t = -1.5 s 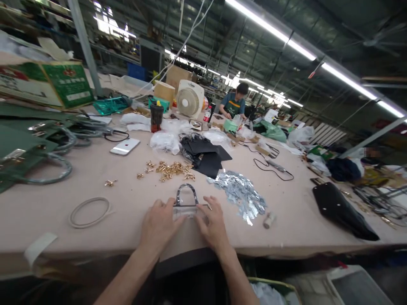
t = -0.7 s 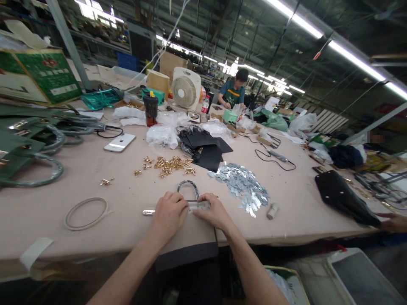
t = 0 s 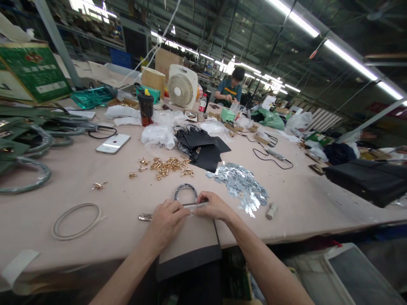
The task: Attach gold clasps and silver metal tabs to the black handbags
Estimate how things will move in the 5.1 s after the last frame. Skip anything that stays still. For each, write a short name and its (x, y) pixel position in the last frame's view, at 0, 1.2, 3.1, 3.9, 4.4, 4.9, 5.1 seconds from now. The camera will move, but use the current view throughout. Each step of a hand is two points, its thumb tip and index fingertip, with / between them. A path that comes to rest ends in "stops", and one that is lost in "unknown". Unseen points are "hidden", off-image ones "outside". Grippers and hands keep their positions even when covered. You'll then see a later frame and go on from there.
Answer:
black handbag panel with tan backing and handle: (189, 239) (186, 239) (206, 221) (191, 230) (191, 234) stops
silver metal tab: hidden hidden hidden (238, 191) (243, 191) (206, 207) (205, 206)
left hand: (186, 215)/(190, 214) (174, 221)/(179, 206) unknown
right hand: (194, 213)/(198, 204) (213, 213)/(211, 198) (212, 211)/(211, 204) (238, 192)/(238, 193) (239, 191)/(238, 190) (208, 207)/(208, 208) (207, 208)/(205, 209)

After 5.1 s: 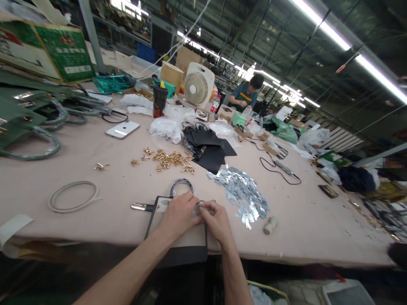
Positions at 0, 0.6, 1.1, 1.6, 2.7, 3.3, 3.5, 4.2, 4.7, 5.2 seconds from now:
silver metal tab: hidden hidden hidden (249, 215) (255, 209) (164, 204) (164, 204) (175, 196) stops
left hand: (203, 216)/(199, 206) (200, 213)/(200, 206) (206, 216)/(201, 203) (206, 215)/(201, 203) (172, 221)/(175, 206) (161, 216)/(166, 206) (162, 216)/(165, 206) (161, 219)/(163, 199) (161, 221)/(166, 202) (162, 221)/(168, 208)
right hand: (202, 209)/(199, 209) (200, 209)/(202, 205) (257, 208)/(254, 207) (248, 220)/(249, 214) (255, 210)/(253, 209) (169, 203)/(167, 204) (168, 200)/(165, 201) (178, 195)/(174, 196) stops

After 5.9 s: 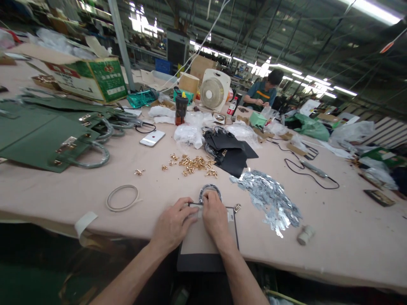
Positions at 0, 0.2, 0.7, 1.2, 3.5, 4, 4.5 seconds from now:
black handbag panel with tan backing and handle: (207, 238) (207, 238) (207, 238) (208, 238) hidden hidden (224, 223)
silver metal tab: (230, 215) (230, 215) (229, 214) (227, 213) hidden hidden (234, 208)
silver metal tab: (205, 199) (205, 199) (193, 212) (192, 213) hidden hidden hidden
right hand: (206, 198)/(203, 199) (207, 197)/(203, 198) (200, 211)/(198, 214) (197, 209)/(193, 211) (262, 206)/(262, 198) (276, 212)/(271, 208) (262, 196)/(263, 193)

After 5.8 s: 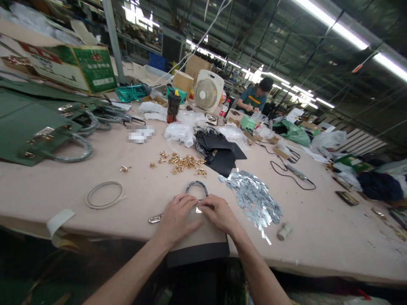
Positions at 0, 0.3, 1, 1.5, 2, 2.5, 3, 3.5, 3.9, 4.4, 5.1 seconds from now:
black handbag panel with tan backing and handle: (197, 233) (197, 233) (196, 234) (200, 231) (201, 233) (199, 230) (197, 227) stops
grey cylindrical pressing tool: (285, 230) (285, 230) (285, 230) (285, 230) (270, 222) (252, 212) (226, 212) (222, 212) (219, 202) stops
left hand: (199, 219)/(200, 201) (198, 218)/(199, 202) (195, 207)/(200, 199) (194, 206)/(197, 197) (210, 225)/(218, 214) (214, 223)/(216, 211) (214, 221)/(217, 210) (213, 218)/(216, 210) (213, 217)/(215, 203) (216, 221)/(214, 200) (217, 221)/(214, 200)
right hand: (201, 208)/(196, 209) (201, 208)/(195, 208) (204, 209)/(198, 208) (234, 233)/(231, 223) unknown

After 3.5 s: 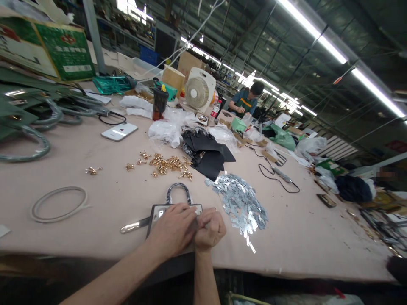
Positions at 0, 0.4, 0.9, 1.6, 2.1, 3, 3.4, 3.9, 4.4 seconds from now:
black handbag panel with tan backing and handle: (175, 237) (176, 239) (176, 239) (177, 239) (175, 240) (172, 245) stops
grey cylindrical pressing tool: (205, 222) (202, 210) (205, 206) (202, 208) (203, 210) (198, 220) (192, 222) (184, 217) (189, 205)
left hand: (194, 229)/(198, 220) (194, 228)/(197, 211) (198, 232)/(196, 209) (199, 232)/(197, 208) (198, 231)/(197, 209) (176, 220)/(182, 215) (174, 220)/(180, 215) (172, 221)/(179, 217) (174, 221)/(181, 211)
right hand: (216, 217)/(203, 227) (212, 198)/(202, 209) (218, 187)/(211, 198) (214, 193)/(206, 207) (214, 198)/(205, 212) (217, 206)/(205, 220) (213, 211)/(200, 224) (195, 199)/(184, 212) (203, 184)/(196, 196)

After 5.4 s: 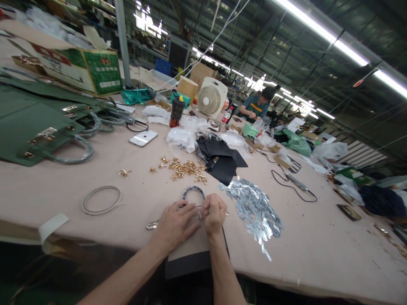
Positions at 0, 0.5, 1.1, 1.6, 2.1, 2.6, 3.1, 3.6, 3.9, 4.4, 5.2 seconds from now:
grey cylindrical pressing tool: (205, 212) (210, 216) (198, 221) (203, 208) (200, 213) (202, 215) (229, 212) (204, 225) (197, 227) stops
silver metal tab: hidden hidden hidden hidden hidden hidden (197, 218) (189, 221) stops
left hand: (197, 224)/(199, 211) (196, 227)/(200, 212) (194, 229)/(201, 212) (195, 232)/(198, 210) (195, 229)/(199, 211) (195, 230)/(198, 212) (193, 229)/(196, 205) (175, 223)/(184, 210) (175, 229)/(185, 216) (179, 227)/(184, 216) (178, 223)/(182, 217)
right hand: (214, 196)/(207, 210) (221, 200)/(214, 214) (205, 206)/(198, 221) (215, 187)/(209, 199) (209, 194)/(203, 209) (209, 199)/(203, 216) (250, 202)/(240, 213) (226, 204)/(217, 217) (210, 204)/(203, 216) (212, 203)/(205, 214) (211, 206)/(203, 217)

